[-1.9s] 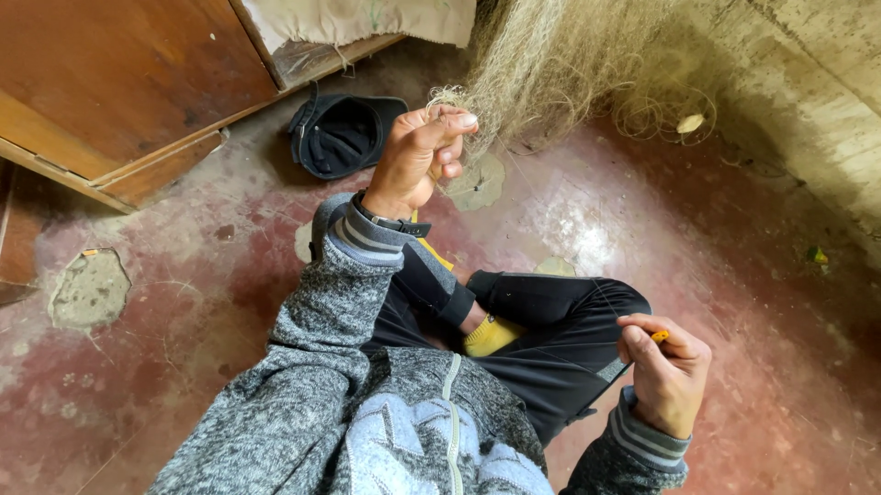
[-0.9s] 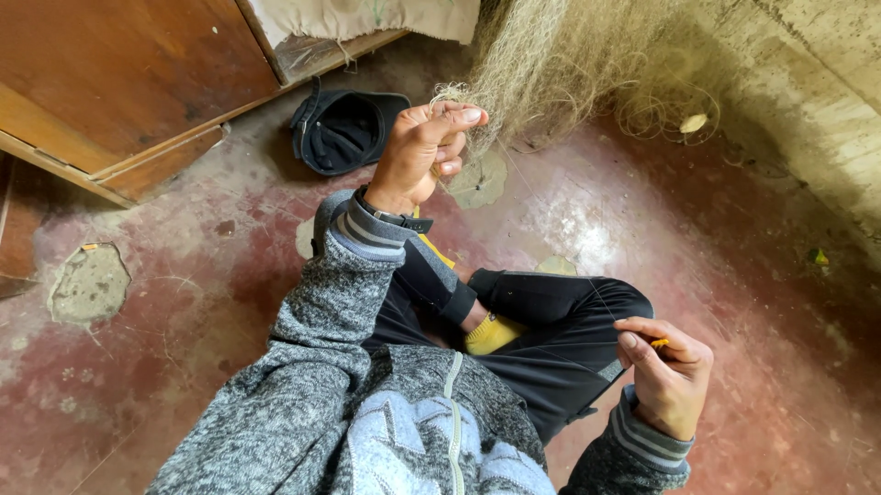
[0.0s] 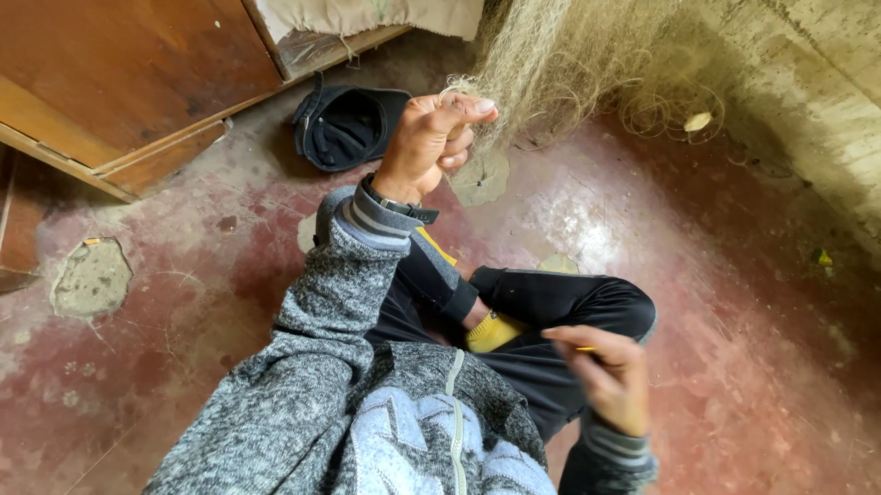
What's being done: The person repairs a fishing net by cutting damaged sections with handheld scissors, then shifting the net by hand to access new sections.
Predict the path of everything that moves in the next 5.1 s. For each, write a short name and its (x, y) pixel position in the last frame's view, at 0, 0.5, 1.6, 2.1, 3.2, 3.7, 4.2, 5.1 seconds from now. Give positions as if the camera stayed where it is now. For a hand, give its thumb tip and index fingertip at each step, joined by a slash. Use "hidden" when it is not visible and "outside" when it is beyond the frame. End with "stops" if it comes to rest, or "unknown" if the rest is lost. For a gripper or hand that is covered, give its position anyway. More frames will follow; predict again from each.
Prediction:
pale nylon fishing net: (551, 62) (544, 62) (547, 66) (552, 65) (554, 64) (550, 64) (550, 64) (527, 32)
yellow netting needle: (586, 349) (521, 353) (628, 386) (645, 396) (598, 373) (566, 369) (527, 377) (536, 124)
left hand: (484, 105)/(490, 117) (473, 98)/(482, 110) (471, 98)/(482, 108) (473, 97)/(484, 107) (473, 98)/(500, 111) (471, 113)/(485, 114) (491, 126)/(489, 128) (476, 119)/(476, 117)
right hand: (572, 354)/(549, 337) (506, 350)/(489, 345) (611, 385)/(591, 367) (624, 390)/(610, 374) (573, 369)/(564, 358) (545, 369)/(534, 363) (512, 379)/(497, 379) (519, 119)/(514, 108)

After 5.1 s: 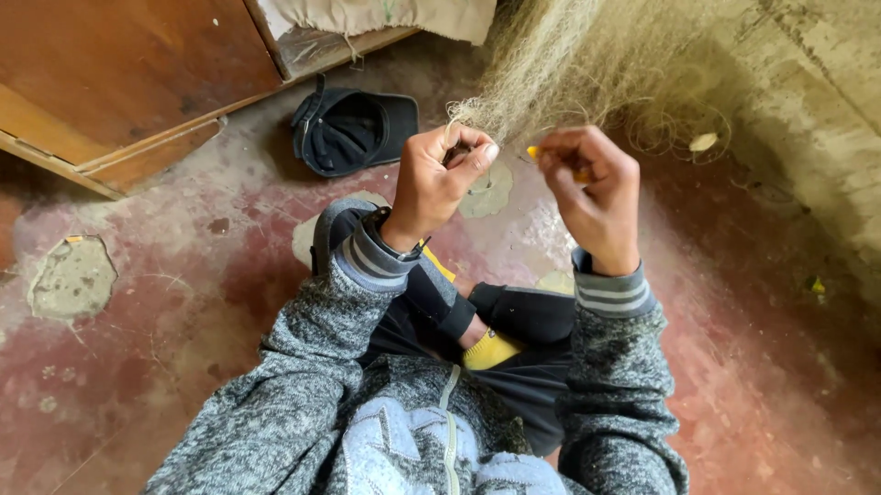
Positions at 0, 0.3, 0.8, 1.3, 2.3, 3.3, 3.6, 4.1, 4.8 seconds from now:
yellow netting needle: (557, 162) (508, 215) (547, 231) (540, 147) (644, 172) (544, 142) (537, 140) (537, 143) (523, 148)
left hand: (493, 151)/(493, 149) (468, 122)/(469, 123) (498, 134)/(498, 136) (503, 139)/(503, 141) (504, 152)/(501, 162) (495, 142)/(497, 141) (494, 141)/(496, 140) (492, 145)/(494, 144) (496, 153)/(494, 160)
right hand: (540, 156)/(535, 144) (510, 212)/(500, 211) (549, 230)/(541, 225) (526, 137)/(522, 127) (646, 160)/(640, 169) (536, 133)/(523, 129) (523, 129)/(514, 125) (525, 135)/(515, 131) (518, 134)/(529, 121)

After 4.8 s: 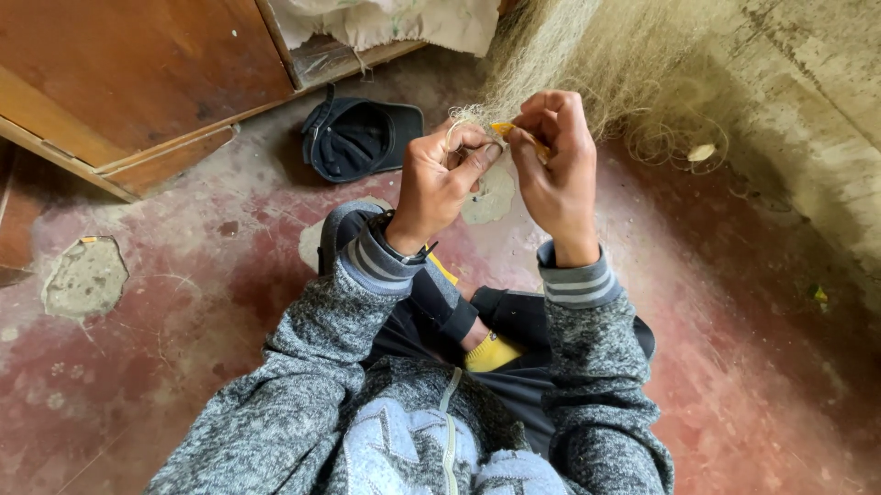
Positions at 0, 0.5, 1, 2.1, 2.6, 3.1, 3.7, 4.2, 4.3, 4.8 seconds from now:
pale nylon fishing net: (557, 59) (557, 64) (563, 67) (566, 76) (564, 77) (566, 80) (574, 85) (578, 89) stops
yellow netting needle: (522, 142) (515, 161) (671, 276) hidden hidden (648, 387) (641, 435) hidden hidden hidden
left hand: (497, 149)/(495, 155) (495, 150)/(500, 159) (493, 148)/(487, 164) (480, 150)/(490, 154) (470, 150)/(484, 168) (481, 150)/(487, 159) (483, 151)/(489, 161) (485, 155)/(492, 166) (480, 156)/(492, 168) (488, 149)/(493, 166)
right hand: (518, 129)/(527, 116) (497, 129)/(500, 122) (759, 252)/(721, 250) (612, 270)/(596, 258) (682, 262)/(676, 244) (661, 335)/(653, 323) (645, 397)/(634, 379) (592, 421)/(572, 416) (571, 418)/(558, 416) (485, 436)/(464, 433)

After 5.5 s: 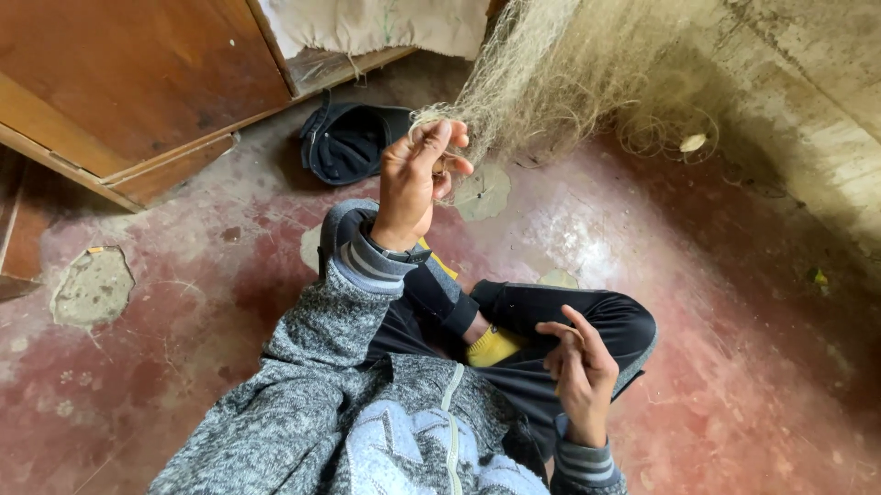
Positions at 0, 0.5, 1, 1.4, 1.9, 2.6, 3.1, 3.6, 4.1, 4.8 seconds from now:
pale nylon fishing net: (546, 71) (535, 75) (530, 65) (556, 62) (574, 65) (532, 68) (536, 66) (545, 70) (543, 73) (540, 79)
yellow netting needle: hidden (535, 352) (550, 274) (574, 228) (531, 195) (589, 183) (525, 337) (467, 378) (436, 380) (515, 211)
left hand: (444, 127)/(461, 134) (433, 127)/(449, 129) (427, 125)/(436, 117) (447, 138)/(457, 128) (476, 159)/(481, 147) (445, 152)/(453, 142) (439, 134)/(438, 128) (485, 160)/(462, 130) (486, 168)/(468, 145) (471, 178)/(462, 157)
right hand: (570, 334)/(565, 307) (535, 348)/(541, 343) (548, 278)/(541, 265) (571, 235)/(559, 213) (525, 193)/(520, 190) (589, 191)/(593, 179) (523, 321)/(514, 322) (464, 373)/(459, 379) (428, 369)/(425, 378) (516, 204)/(513, 192)

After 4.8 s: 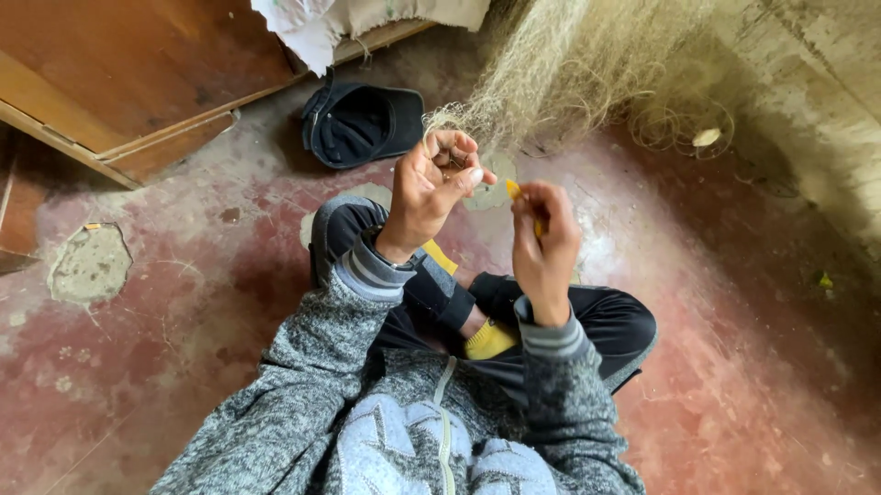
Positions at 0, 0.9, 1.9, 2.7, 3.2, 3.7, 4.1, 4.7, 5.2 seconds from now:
pale nylon fishing net: (560, 67) (544, 69) (539, 63) (537, 67) (534, 63) (543, 61) (538, 59) (540, 70) (529, 77)
yellow netting needle: (524, 208) (489, 256) (495, 191) (555, 164) (505, 176) (460, 186) (524, 202) (711, 266) (712, 266)
left hand: (480, 171)/(471, 148) (451, 154)/(443, 137) (457, 168)/(451, 151) (457, 172)/(451, 155) (457, 179)/(451, 150) (452, 167)/(446, 148) (441, 158)/(437, 145) (442, 169)/(440, 158) (436, 174)/(431, 155)
right hand: (526, 200)/(523, 187) (493, 236)/(484, 240) (498, 184)/(487, 170) (552, 158)/(530, 154) (495, 153)/(470, 162) (454, 193)/(451, 173) (514, 192)/(514, 196) (697, 295)/(724, 271) (675, 273)/(674, 277)

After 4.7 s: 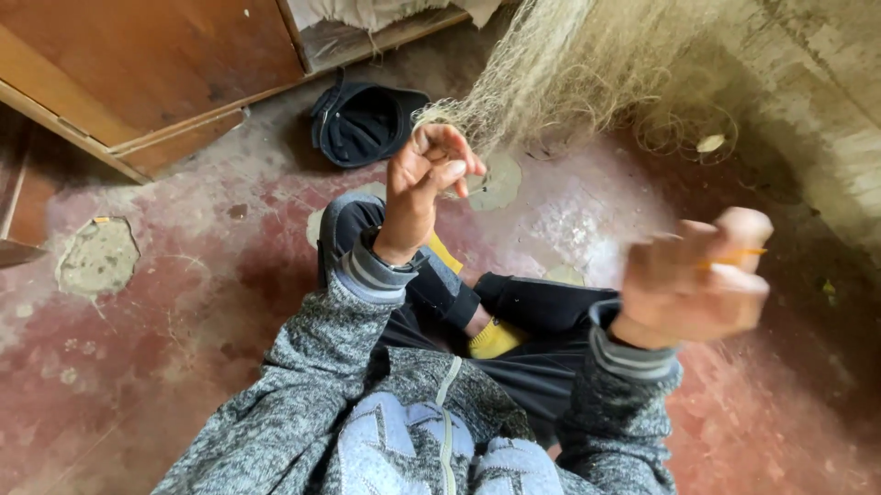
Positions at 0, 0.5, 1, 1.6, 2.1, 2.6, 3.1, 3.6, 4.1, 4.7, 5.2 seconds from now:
pale nylon fishing net: (562, 66) (550, 73) (545, 76) (547, 86) (541, 85) (529, 87) (539, 91) (557, 89) (571, 99) (566, 112) (545, 113)
yellow netting needle: (730, 257) (729, 259) hidden hidden hidden hidden (763, 185) (640, 318) outside outside (361, 467)
left hand: (462, 163)/(460, 151) (456, 167)/(451, 149) (458, 161)/(445, 140) (463, 155)/(452, 143) (466, 158)/(451, 144) (445, 147)/(428, 128) (436, 144)/(426, 124) (446, 154)/(444, 139) (438, 162)/(453, 141) (460, 171)/(460, 146) (400, 153)/(432, 132)
right hand: (715, 287)/(743, 262) (691, 266)/(690, 271) (823, 168)/(793, 170) (847, 42)/(808, 69) unknown

